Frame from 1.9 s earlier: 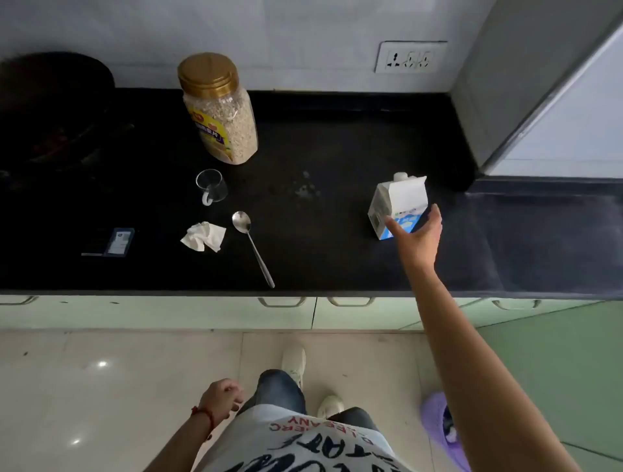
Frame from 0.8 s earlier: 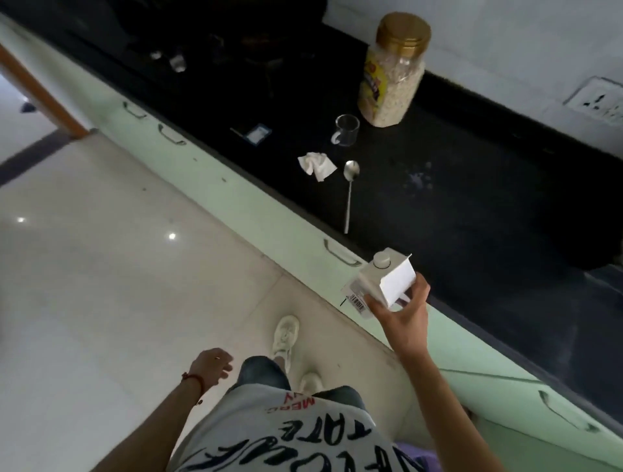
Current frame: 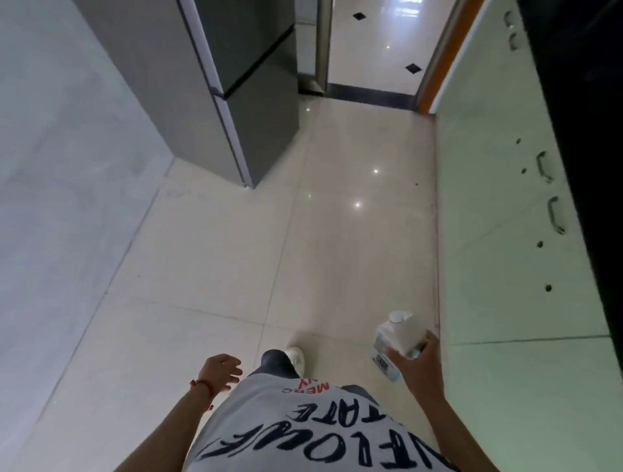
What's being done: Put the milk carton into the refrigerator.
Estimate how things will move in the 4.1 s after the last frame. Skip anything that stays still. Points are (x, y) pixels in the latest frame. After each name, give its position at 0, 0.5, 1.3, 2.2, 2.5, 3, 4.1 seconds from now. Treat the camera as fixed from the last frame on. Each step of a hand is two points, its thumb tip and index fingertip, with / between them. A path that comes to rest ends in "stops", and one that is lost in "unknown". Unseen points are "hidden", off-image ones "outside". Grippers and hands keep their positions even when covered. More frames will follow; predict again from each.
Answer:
white and blue milk carton: (398, 344) (346, 225) (282, 62) (278, 29) (291, 25) (366, 28) outside
gray upper refrigerator door: (245, 34) (245, 34) (245, 34) outside outside outside outside
left hand: (234, 366)/(241, 369) (217, 259)/(224, 257) (201, 72)/(204, 69) outside outside outside outside
right hand: (383, 351)/(417, 333) (332, 223)/(356, 207) (273, 58)/(290, 43) (273, 31)/(288, 12) (287, 30)/(300, 8) (358, 35)/(379, 15) outside

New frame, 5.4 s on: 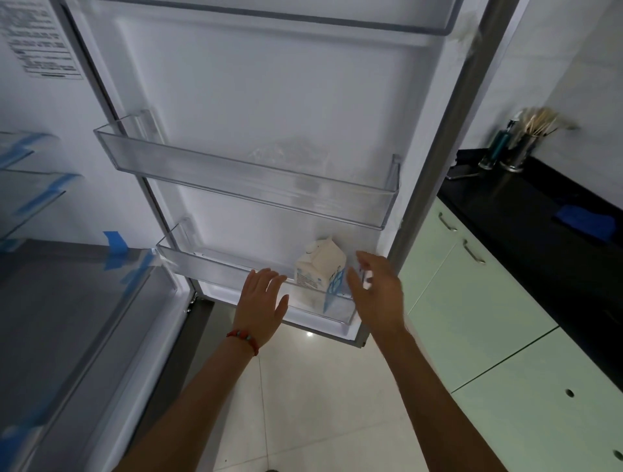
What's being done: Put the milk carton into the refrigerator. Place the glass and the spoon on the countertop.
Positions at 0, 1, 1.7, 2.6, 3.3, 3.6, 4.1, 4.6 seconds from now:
gray upper refrigerator door: (277, 151) (262, 191) (110, 181) (173, 344) stops
left hand: (286, 295)/(282, 286) (216, 466)/(177, 410) outside outside outside outside outside unknown
right hand: (347, 266)/(358, 250) (332, 415)/(329, 371) outside outside/(112, 433) outside outside unknown

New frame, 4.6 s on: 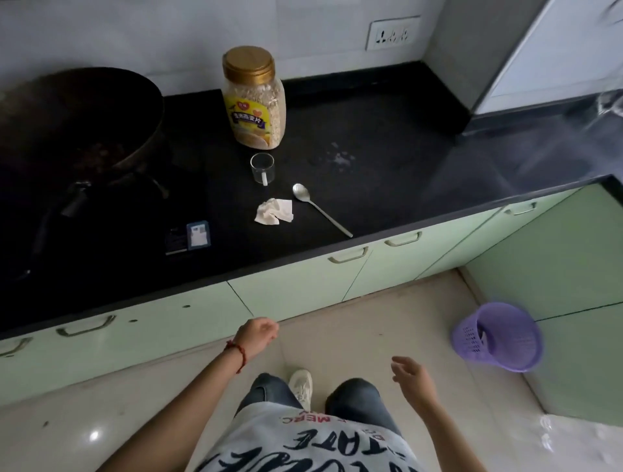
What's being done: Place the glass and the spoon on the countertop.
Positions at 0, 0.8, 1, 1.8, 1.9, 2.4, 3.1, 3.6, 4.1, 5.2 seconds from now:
small clear glass with handle: (263, 168) (263, 168) (263, 167) (252, 174) (239, 187) (155, 406) outside outside outside outside
long metal spoon: (321, 209) (321, 209) (328, 219) (316, 205) (307, 206) (231, 308) outside outside outside outside
left hand: (277, 325)/(279, 337) (263, 175)/(255, 177) (266, 172)/(260, 178) (253, 183)/(257, 189) (242, 198)/(248, 203) (181, 423)/(192, 412) outside outside outside outside
right hand: (392, 368)/(389, 363) (304, 184)/(305, 175) (298, 192)/(300, 183) (296, 179)/(301, 185) (285, 182)/(290, 184) (197, 301)/(194, 304) outside outside outside outside

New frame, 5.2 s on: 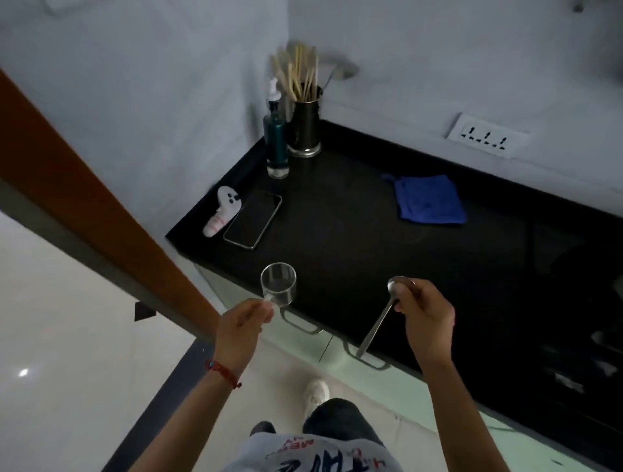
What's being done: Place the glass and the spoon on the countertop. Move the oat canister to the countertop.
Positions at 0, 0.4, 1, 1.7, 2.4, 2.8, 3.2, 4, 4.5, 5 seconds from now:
small clear glass with handle: (278, 283) (322, 201) (347, 168) (344, 169) (343, 170) (343, 170) (343, 170) (343, 170) hidden hidden
long metal spoon: (379, 319) (385, 228) (377, 193) (363, 149) (314, 59) (308, 89) (312, 86) hidden hidden hidden
left hand: (271, 302)/(275, 315) (313, 210)/(318, 216) (340, 169)/(343, 177) (331, 170)/(331, 174) (300, 173)/(303, 178) (296, 173)/(301, 179) (314, 181)/(315, 185) (432, 328)/(434, 330) outside outside
right hand: (397, 285)/(392, 281) (401, 206)/(401, 197) (398, 177)/(398, 173) (381, 132)/(380, 127) (329, 39)/(325, 35) (318, 83)/(317, 83) (376, 150)/(380, 148) outside outside outside

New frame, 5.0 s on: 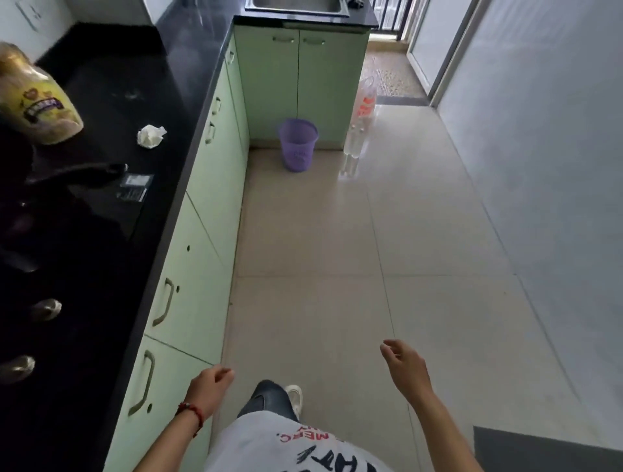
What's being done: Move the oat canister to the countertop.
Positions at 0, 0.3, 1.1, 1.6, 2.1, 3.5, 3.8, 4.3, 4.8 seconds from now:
oat canister with gold lid: (34, 99) (34, 99) (34, 99) (34, 99) (34, 99) (28, 90) (56, 102) (64, 99) (76, 87)
left hand: (232, 372)/(233, 375) (285, 257)/(283, 263) (270, 188)/(275, 186) (242, 132)/(248, 135) (234, 151)/(240, 146) (199, 184)/(201, 178) (203, 186)/(205, 181) (206, 186)/(205, 177) (233, 177)/(228, 177)
right hand: (382, 346)/(383, 343) (395, 292)/(394, 293) (347, 139)/(346, 144) (300, 111)/(301, 116) (233, 95)/(232, 101) (51, 96)/(24, 66) (83, 105)/(47, 76) (84, 95)/(48, 75) (97, 74)/(45, 55)

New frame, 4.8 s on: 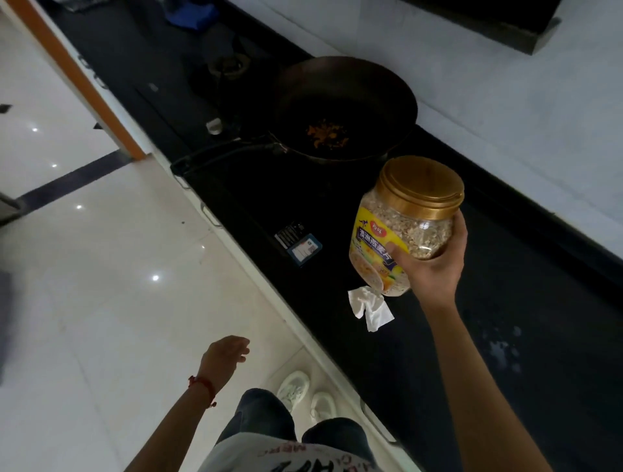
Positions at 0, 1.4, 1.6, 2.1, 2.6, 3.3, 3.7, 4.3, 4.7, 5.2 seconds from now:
oat canister with gold lid: (404, 227) (81, 231) (66, 183) (19, 118) outside (70, 4) outside outside outside outside
left hand: (238, 348)/(247, 345) outside outside outside outside (24, 13)/(34, 18) (77, 27)/(88, 26) (99, 20)/(113, 25) (113, 19)/(124, 20) (113, 19)/(124, 20)
right hand: (387, 243)/(449, 205) (36, 242)/(72, 194) (20, 187)/(59, 147) outside/(3, 81) outside outside outside outside outside outside

